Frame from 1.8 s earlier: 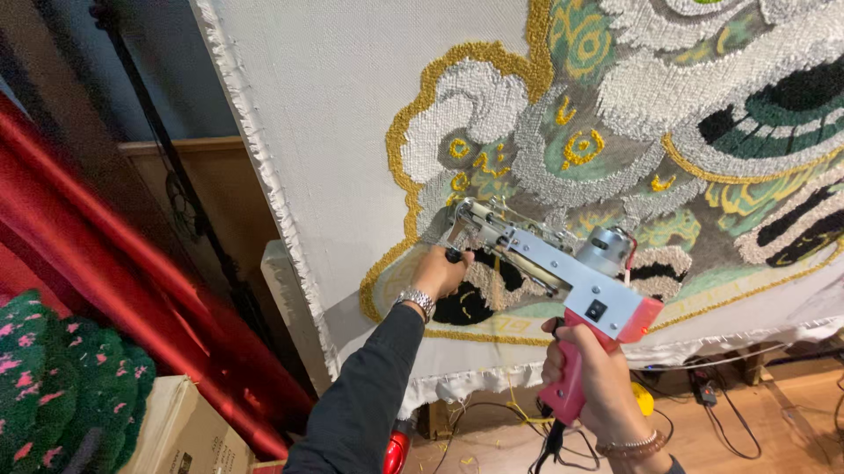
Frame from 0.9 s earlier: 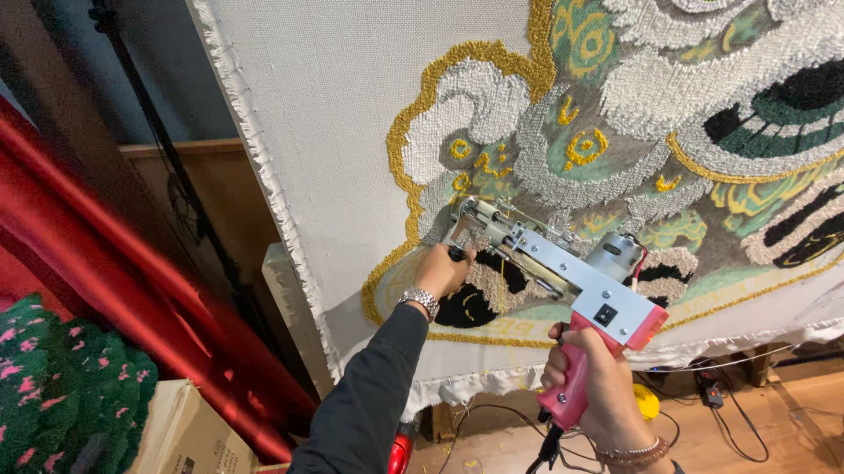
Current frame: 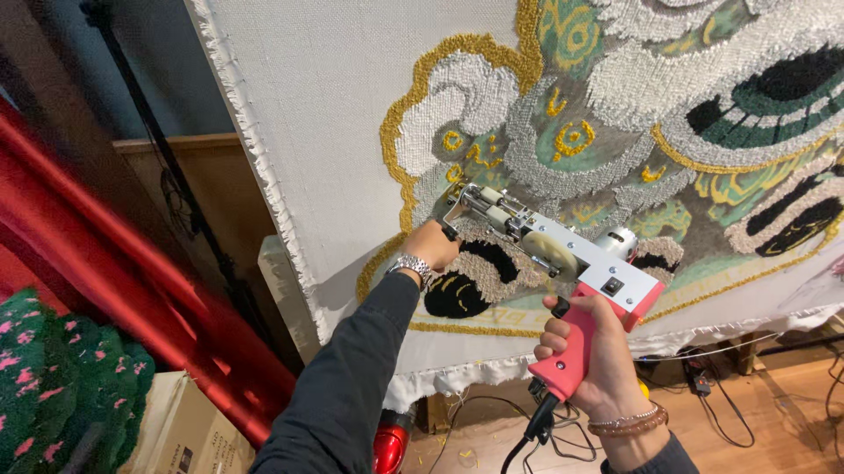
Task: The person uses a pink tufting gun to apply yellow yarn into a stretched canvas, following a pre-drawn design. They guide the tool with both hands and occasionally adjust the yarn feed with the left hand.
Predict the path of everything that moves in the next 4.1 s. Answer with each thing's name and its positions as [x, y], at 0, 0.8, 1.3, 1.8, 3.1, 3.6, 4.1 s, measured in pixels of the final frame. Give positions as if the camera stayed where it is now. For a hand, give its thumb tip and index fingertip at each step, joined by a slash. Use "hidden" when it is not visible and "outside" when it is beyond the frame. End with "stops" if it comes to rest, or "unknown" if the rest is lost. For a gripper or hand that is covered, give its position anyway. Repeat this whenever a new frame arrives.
pink and silver tufting gun: [583, 261] [604, 265] [650, 284] [660, 287] [522, 239] [526, 253] [523, 285]
yellow yarn strand: hidden [539, 323] [554, 333] [567, 337] [694, 395] hidden hidden
left hand: [460, 242]/[448, 253] [483, 252]/[467, 256] [542, 273]/[536, 259] [545, 271]/[543, 256] [439, 273]/[434, 270] [440, 284]/[444, 293] [440, 306]/[445, 311]
right hand: [574, 301]/[554, 305] [602, 316]/[571, 310] [668, 357]/[628, 340] [682, 365]/[642, 346] [826, 233]/[839, 245] unknown

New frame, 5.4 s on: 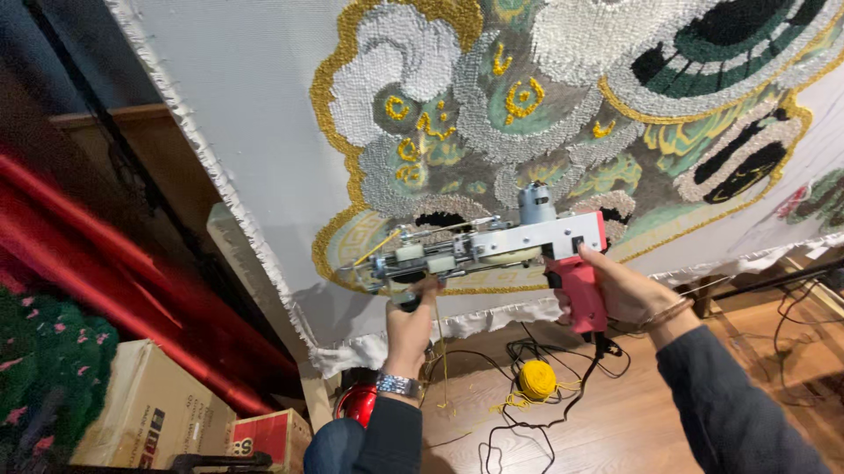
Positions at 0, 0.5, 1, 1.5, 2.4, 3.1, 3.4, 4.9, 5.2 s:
pink and silver tufting gun: [521, 242] [541, 241] [556, 243] [570, 232] [547, 223] [507, 234] [508, 233] stops
yellow yarn strand: [442, 345] [450, 342] [451, 336] [460, 312] [454, 308] [449, 301] [455, 299] [458, 283] [434, 283]
left hand: [434, 281]/[439, 279] [456, 288]/[453, 298] [465, 267]/[455, 272] [470, 240]/[451, 241] [456, 226]/[437, 231] [415, 211]/[399, 225] [409, 209]/[395, 210] [403, 205]/[390, 204] [403, 206]/[390, 207]
right hand: [584, 248]/[552, 268] [588, 253]/[570, 271] [591, 270]/[570, 283] [588, 267]/[580, 283] [552, 258]/[549, 271] [489, 270]/[491, 278] [493, 265]/[486, 277] [496, 264]/[484, 277] [501, 260]/[486, 277]

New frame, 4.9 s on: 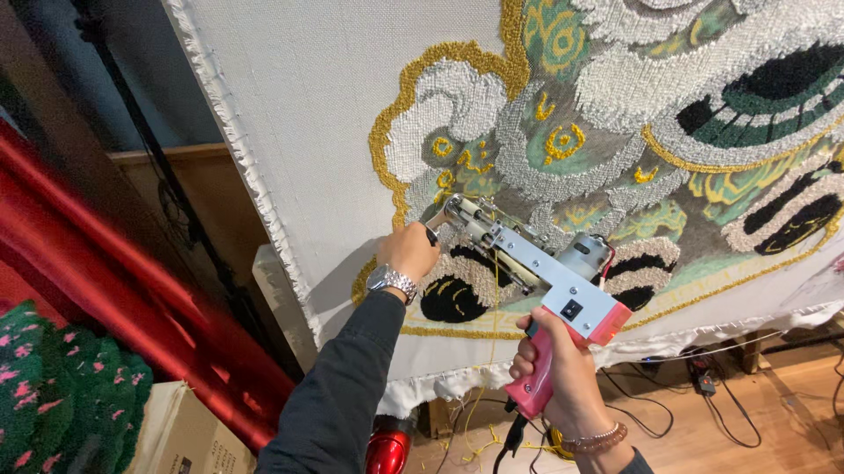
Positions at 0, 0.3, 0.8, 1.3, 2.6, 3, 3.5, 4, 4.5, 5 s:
pink and silver tufting gun: [551, 279] [554, 277] [560, 277] [568, 274] [639, 305] [647, 311] [655, 311] [642, 310] [639, 309] [647, 314]
yellow yarn strand: [494, 329] [470, 328] [489, 330] [502, 321] [507, 344] [526, 348] [534, 343] [533, 346] [521, 345] [529, 345]
left hand: [438, 245]/[424, 244] [439, 246]/[425, 246] [443, 245]/[428, 246] [443, 241]/[429, 238] [529, 275]/[529, 280] [540, 286]/[532, 280] [462, 243]/[458, 209] [443, 223]/[454, 200] [448, 216]/[431, 206] [445, 208]/[432, 205]
right hand: [539, 314]/[525, 326] [545, 310]/[527, 326] [553, 310]/[533, 324] [563, 308]/[538, 321] [650, 372]/[615, 355] [650, 379]/[618, 360] [653, 386]/[620, 359] [646, 386]/[616, 363] [641, 387]/[610, 362] [649, 390]/[617, 367]

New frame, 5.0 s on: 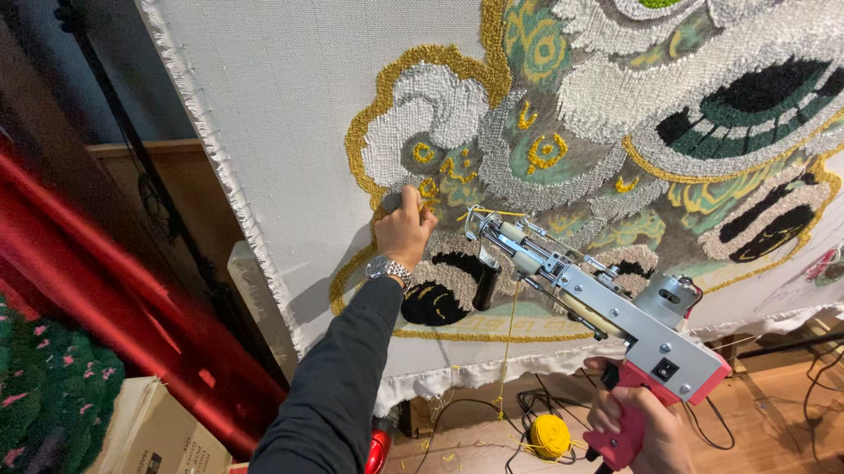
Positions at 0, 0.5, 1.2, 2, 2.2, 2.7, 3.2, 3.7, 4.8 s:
pink and silver tufting gun: [622, 316] [615, 315] [597, 313] [589, 312] [587, 312] [582, 311] [579, 309] [572, 291] [531, 273]
yellow yarn strand: [508, 345] [502, 347] [484, 350] [481, 354] [479, 354] [475, 354] [473, 353] [471, 351] [463, 335]
left hand: [429, 207]/[416, 204] [426, 229]/[410, 221] [490, 286]/[493, 281] [488, 297]/[487, 306] [487, 297]/[485, 305] [488, 300]/[477, 306] [486, 296]/[476, 303] [482, 285]/[476, 294] [438, 267]/[432, 274]
right hand: [622, 391]/[592, 368] [613, 388]/[584, 363] [603, 384]/[574, 364] [592, 378]/[564, 360] [591, 379]/[563, 362] [589, 379]/[560, 360] [585, 374]/[558, 356] [580, 357]/[553, 341] [570, 311]/[567, 275]

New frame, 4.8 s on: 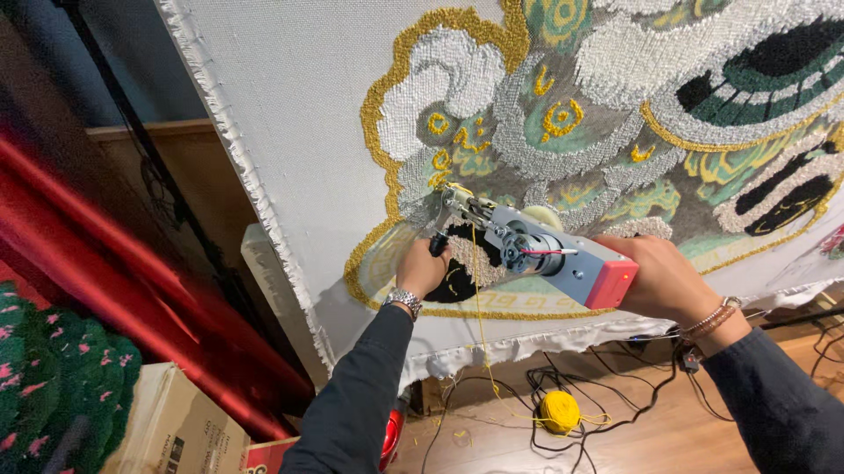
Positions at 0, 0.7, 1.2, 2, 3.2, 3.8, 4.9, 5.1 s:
pink and silver tufting gun: [547, 253] [546, 249] [548, 251] [542, 257] [599, 268] [616, 287] [600, 283] [600, 279]
yellow yarn strand: [479, 316] [472, 317] [464, 315] [464, 311] [483, 337] [500, 336] [484, 333] [483, 333]
left hand: [450, 248]/[443, 255] [444, 247]/[437, 252] [441, 244]/[435, 251] [440, 247]/[434, 256] [497, 257]/[493, 246] [505, 270]/[510, 271] [493, 278]/[491, 286] [491, 279]/[486, 287]
right hand: [591, 290]/[588, 253] [589, 287]/[585, 259] [582, 284]/[589, 272] [560, 304]/[556, 286] [610, 326]/[593, 320] [627, 350]/[598, 328] [610, 343]/[581, 326] [606, 339]/[578, 325]

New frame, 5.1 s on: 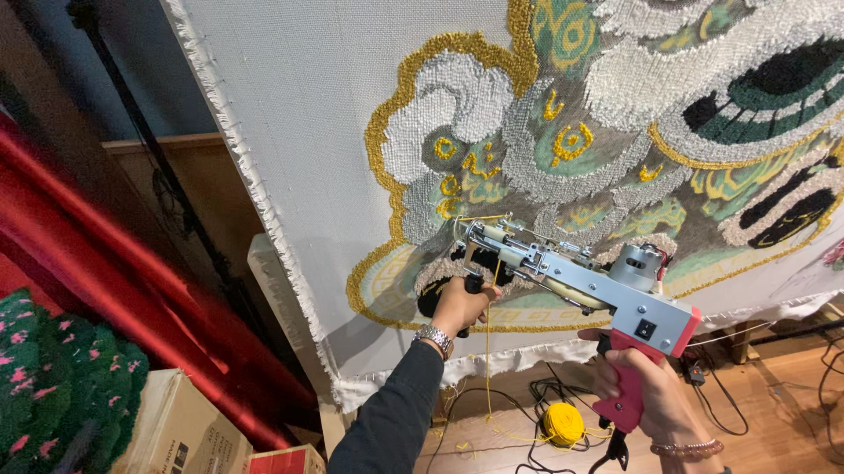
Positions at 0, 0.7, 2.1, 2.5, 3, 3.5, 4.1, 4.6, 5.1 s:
pink and silver tufting gun: [607, 292] [578, 283] [570, 279] [578, 277] [569, 283] [564, 288] [568, 284] [563, 283] [562, 273]
yellow yarn strand: [488, 345] [472, 344] [494, 342] [507, 343] [500, 334] [493, 339] [487, 338] [501, 352] [494, 336]
left hand: [496, 291]/[491, 299] [473, 281]/[467, 284] [462, 257]/[448, 272] [460, 254]/[445, 261] [466, 256]/[453, 272] [469, 257]/[453, 271] [469, 255]/[456, 265] [473, 255]/[465, 267] [476, 245]/[471, 255]
right hand: [612, 353]/[584, 338] [574, 339]/[548, 324] [555, 329]/[541, 325] [560, 329]/[546, 324] [555, 337]/[548, 331] [549, 343]/[546, 335] [559, 340]/[553, 331] [567, 340]/[563, 328] [584, 326]/[581, 301]

